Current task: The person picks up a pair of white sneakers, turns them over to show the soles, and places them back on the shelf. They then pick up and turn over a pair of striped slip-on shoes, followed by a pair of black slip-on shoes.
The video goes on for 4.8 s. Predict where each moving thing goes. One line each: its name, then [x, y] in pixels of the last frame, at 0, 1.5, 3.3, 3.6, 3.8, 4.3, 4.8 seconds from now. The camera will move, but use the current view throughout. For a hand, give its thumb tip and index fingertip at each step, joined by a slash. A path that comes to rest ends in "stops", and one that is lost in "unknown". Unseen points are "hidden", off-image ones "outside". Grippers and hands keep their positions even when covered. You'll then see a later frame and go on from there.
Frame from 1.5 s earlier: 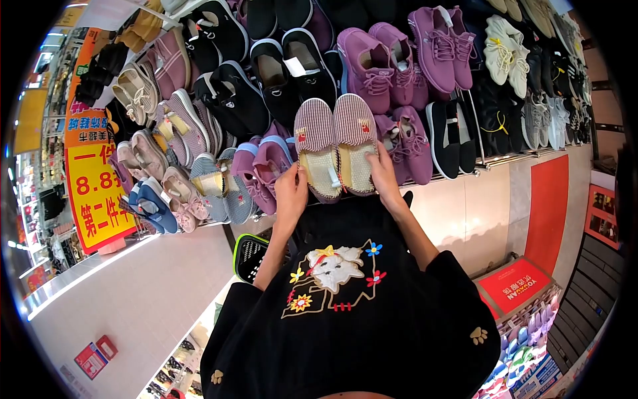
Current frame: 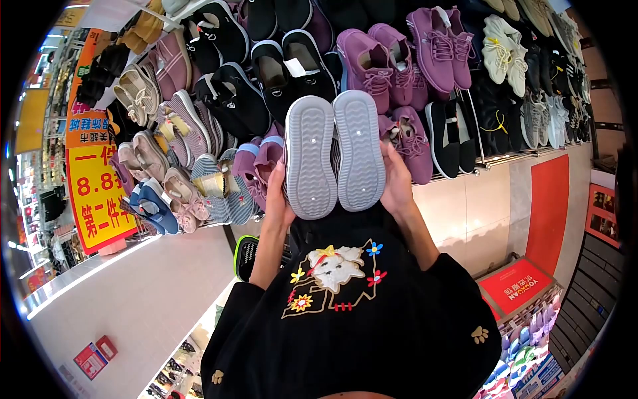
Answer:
pair of red-and-white striped slip-on shoes: [335, 154] [336, 171] [335, 172] [336, 173] [336, 172] [332, 172] [333, 178]
left hand: [280, 164]/[293, 146] [299, 166]/[311, 156] [293, 167]/[304, 157] [292, 170]/[302, 159] [291, 171]/[301, 160] [288, 171]/[296, 159] [271, 151]/[303, 143]

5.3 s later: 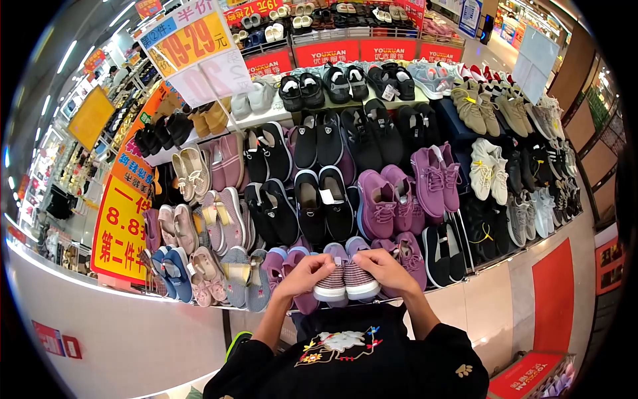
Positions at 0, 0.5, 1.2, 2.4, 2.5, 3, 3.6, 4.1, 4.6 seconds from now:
pair of red-and-white striped slip-on shoes: [345, 277] [342, 289] [320, 308] [187, 333] [177, 329] [158, 300] [108, 267] [117, 268] hidden
left hand: [335, 266]/[328, 275] [336, 290]/[325, 292] [317, 302]/[310, 290] [173, 320]/[174, 318] [170, 323]/[172, 321] [161, 316]/[177, 296] unknown
right hand: [354, 261]/[357, 271] [342, 288]/[353, 285] [317, 296]/[312, 291] [182, 334]/[187, 328] [174, 328]/[180, 322] [158, 325]/[156, 318] [138, 312]/[129, 305] [150, 320]/[139, 309] [157, 306]/[159, 294]

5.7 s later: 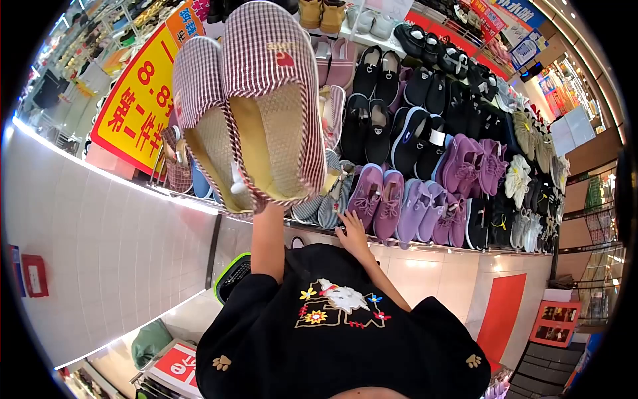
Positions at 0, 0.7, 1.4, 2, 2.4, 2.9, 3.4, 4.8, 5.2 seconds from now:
pair of red-and-white striped slip-on shoes: hidden [204, 108] [225, 99] [224, 90] [236, 88] [259, 108] [271, 113] [329, 186] [328, 183]

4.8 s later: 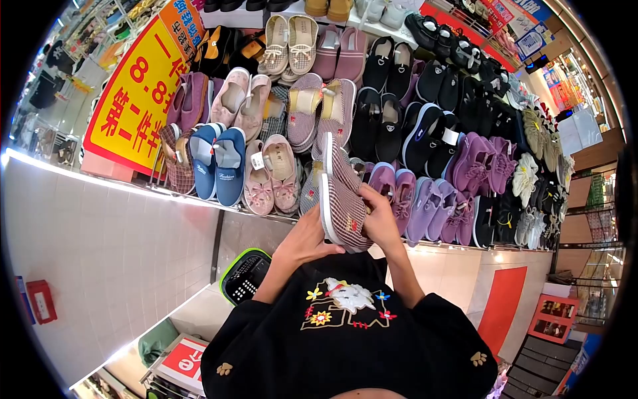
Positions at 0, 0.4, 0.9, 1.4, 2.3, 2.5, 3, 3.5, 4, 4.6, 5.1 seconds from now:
pair of red-and-white striped slip-on shoes: [344, 195] [341, 188] [320, 106] [320, 112] stops
left hand: [347, 255]/[337, 204] [338, 238]/[328, 206] [323, 230]/[317, 205] [311, 235]/[302, 215] [360, 242]/[361, 227] [358, 251]/[357, 236] [415, 309]/[415, 296] [433, 318]/[433, 305] [463, 298]/[464, 288] [500, 237]/[498, 233] [502, 238]/[500, 234]
right hand: [351, 212]/[346, 190] [355, 198]/[359, 190] [325, 107]/[320, 106] [319, 118]/[315, 118] [373, 249]/[371, 243] [371, 260]/[371, 251] [430, 295]/[430, 288] [445, 307]/[443, 304] [458, 302]/[457, 299] [492, 286]/[491, 284] [496, 291]/[495, 288]

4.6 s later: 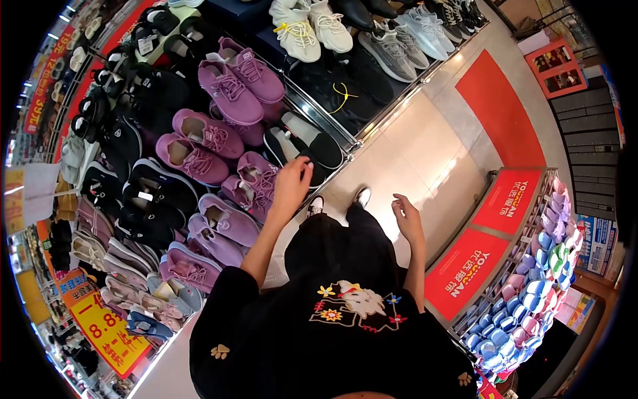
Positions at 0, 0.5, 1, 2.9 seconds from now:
left hand: [311, 166]/[307, 161] [341, 139]/[332, 138] [412, 160]/[402, 152] [261, 160]/[278, 142]
right hand: [392, 204]/[394, 196] [422, 184]/[420, 177] [460, 157]/[458, 151] [347, 149]/[344, 146]

